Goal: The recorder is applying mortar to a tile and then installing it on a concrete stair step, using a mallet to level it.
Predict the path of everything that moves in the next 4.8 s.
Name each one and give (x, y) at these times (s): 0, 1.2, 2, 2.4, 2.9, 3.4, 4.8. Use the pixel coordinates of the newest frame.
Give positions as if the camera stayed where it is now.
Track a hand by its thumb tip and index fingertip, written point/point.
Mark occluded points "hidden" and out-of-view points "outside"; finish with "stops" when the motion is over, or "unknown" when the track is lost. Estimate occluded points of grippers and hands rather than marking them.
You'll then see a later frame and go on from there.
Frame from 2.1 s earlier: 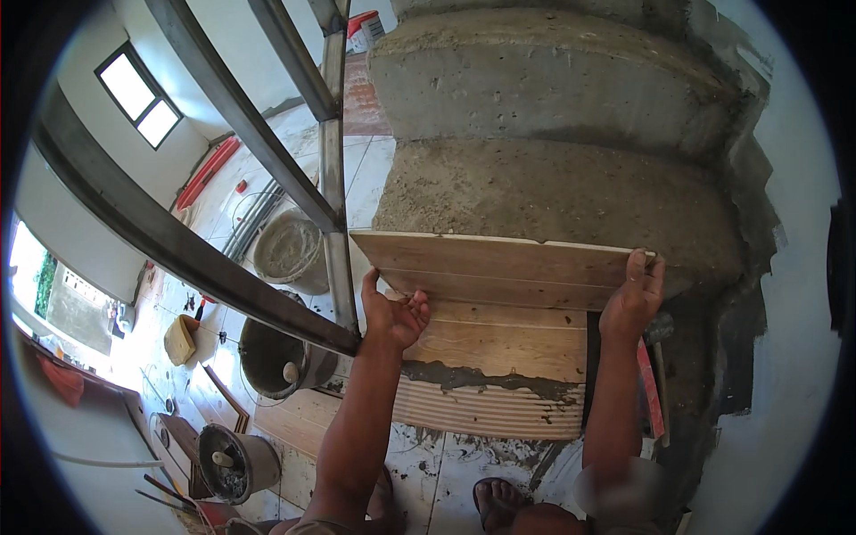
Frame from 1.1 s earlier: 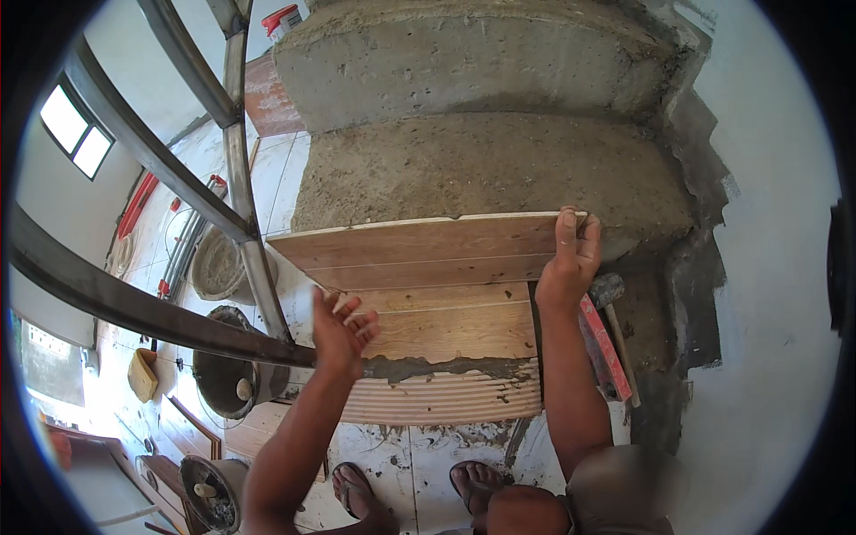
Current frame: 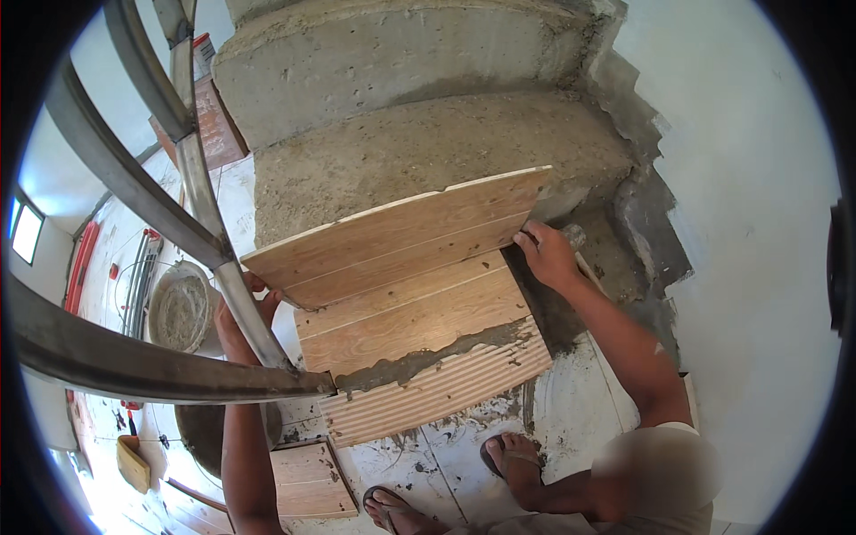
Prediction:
large wood-look tile with chipped edge: (404, 237) (384, 247) (391, 244) (389, 242) (381, 242) (387, 242) (389, 242)
rubber mallet with wooden handle: (580, 258) (580, 258) (580, 258) (580, 258) (573, 249) (585, 250) (449, 296)
left hand: (277, 293)/(259, 281) (259, 296)/(252, 287) (299, 323)/(291, 317) (293, 318)/(290, 311) (294, 316)/(287, 315) (303, 310)/(288, 306) (301, 308)/(283, 305)
right hand: (521, 240)/(528, 241) (507, 236)/(511, 243) (501, 249)/(507, 246) (496, 246)/(505, 246) (565, 243)/(571, 239) (595, 259)/(601, 252) (469, 293)/(468, 277)

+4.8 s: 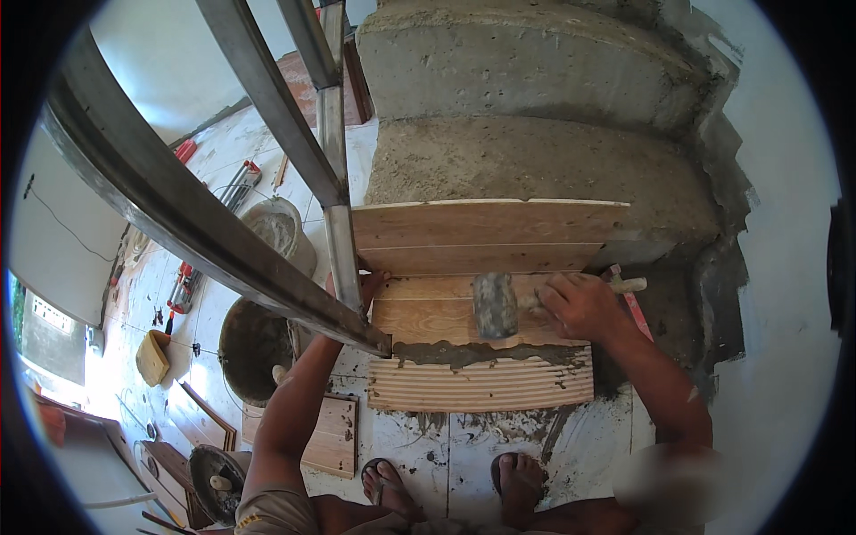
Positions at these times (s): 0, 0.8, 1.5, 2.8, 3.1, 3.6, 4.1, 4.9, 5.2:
rubber mallet with wooden handle: (524, 301) (533, 292) (510, 296) (503, 297) (496, 309) (481, 308) (466, 299) (485, 307) (473, 281)
right hand: (542, 305)/(546, 289) (543, 310)/(546, 296) (533, 305)/(531, 289) (527, 302)/(531, 290) (518, 308)/(522, 296) (501, 314)/(503, 300) (477, 311)/(481, 296) (507, 307)/(511, 292) (493, 294)/(496, 276)

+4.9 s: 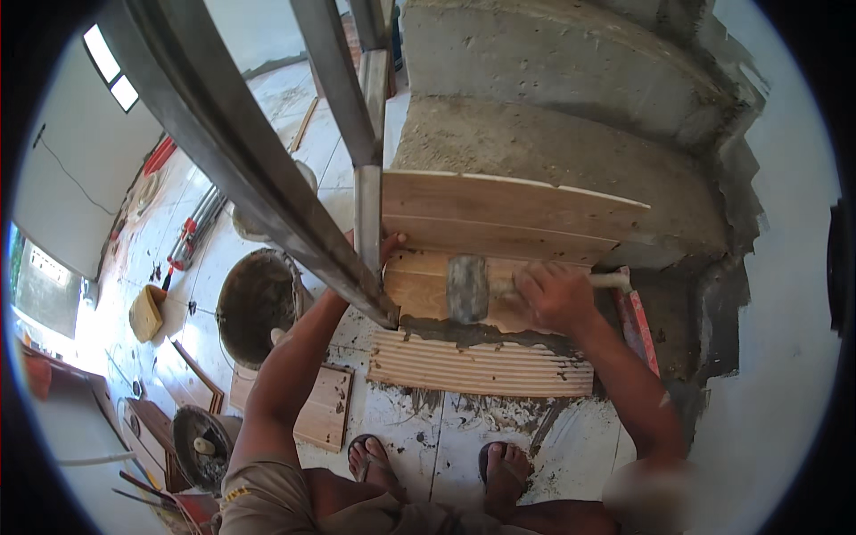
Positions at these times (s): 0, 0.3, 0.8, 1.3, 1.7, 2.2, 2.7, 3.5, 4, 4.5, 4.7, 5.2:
rubber mallet with wooden handle: (499, 288) (490, 260) (484, 268) (625, 316) (668, 321) (675, 302) (675, 302) (668, 303) (665, 304) (656, 311) (666, 312) (721, 323)
left hand: (399, 239)/(382, 238) (401, 237)/(384, 234) (398, 237)/(383, 235) (387, 236)/(374, 233) (389, 232)/(377, 230) (388, 234)/(376, 232) (385, 234)/(373, 234) (373, 239)/(365, 238) (465, 414)/(466, 357) (473, 401)/(463, 332) (473, 400)/(464, 334) (477, 400)/(472, 335)
right hand: (517, 292)/(524, 276) (505, 277)/(512, 259) (505, 278)/(507, 264) (620, 331)/(633, 326) (667, 321)/(675, 321) (622, 231)/(628, 224) (625, 223)/(626, 228) (635, 240)/(638, 229) (659, 300)/(674, 286) (647, 323)/(663, 284) (672, 313)/(682, 278) (732, 326)/(779, 274)

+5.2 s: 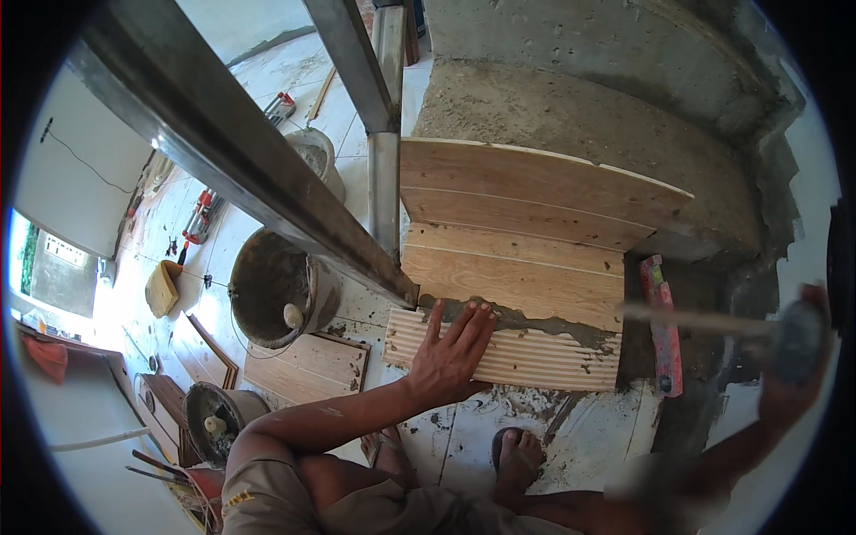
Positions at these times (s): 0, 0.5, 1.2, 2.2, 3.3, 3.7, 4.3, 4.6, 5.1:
rubber mallet with wooden handle: (749, 332) (554, 288) (537, 282) (641, 265) (635, 269) (643, 281) (628, 282) (610, 282) (694, 270)
right hand: (758, 336)/(808, 288) (586, 280)/(625, 222) (556, 276)/(585, 224) (582, 254)/(608, 198) (592, 266)/(624, 203) (598, 284)/(634, 216) (637, 279)/(691, 218) (626, 275)/(667, 215) (655, 262)/(705, 202)

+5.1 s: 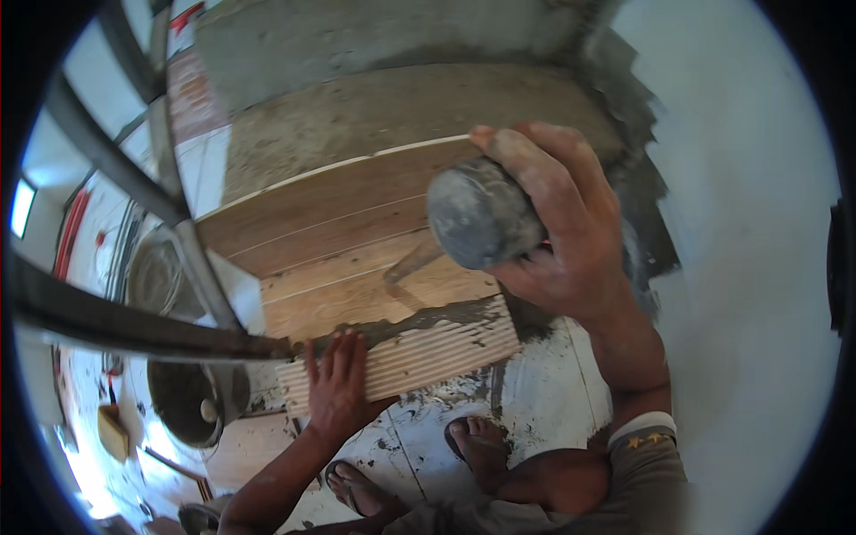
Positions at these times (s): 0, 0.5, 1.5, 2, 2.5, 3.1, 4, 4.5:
rubber mallet with wooden handle: (461, 230) (524, 263) (486, 278) (492, 262) (580, 326) (574, 318) (563, 309) (572, 303)
right hand: (479, 222)/(493, 135) (510, 256)/(555, 184) (487, 264)/(498, 210) (484, 259)/(504, 197) (574, 312)/(599, 281) (575, 304)/(594, 272) (571, 313)/(588, 246) (579, 314)/(591, 244)

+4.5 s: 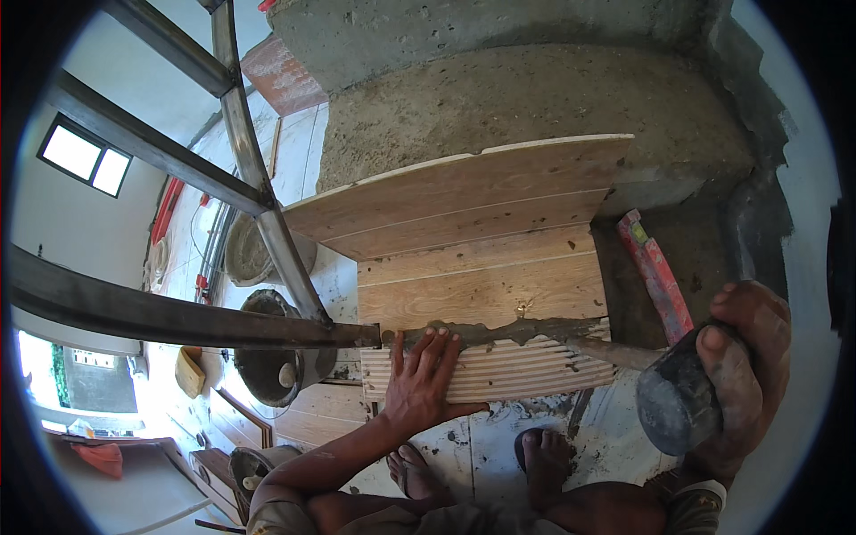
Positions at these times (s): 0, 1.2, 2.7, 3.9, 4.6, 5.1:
rubber mallet with wooden handle: (669, 379) (682, 240) (705, 258) stops
right hand: (672, 395)/(710, 321) (686, 250)/(688, 220) (596, 384)/(602, 358) (598, 385)/(610, 367) (605, 380)/(608, 374) (625, 370)/(628, 367)

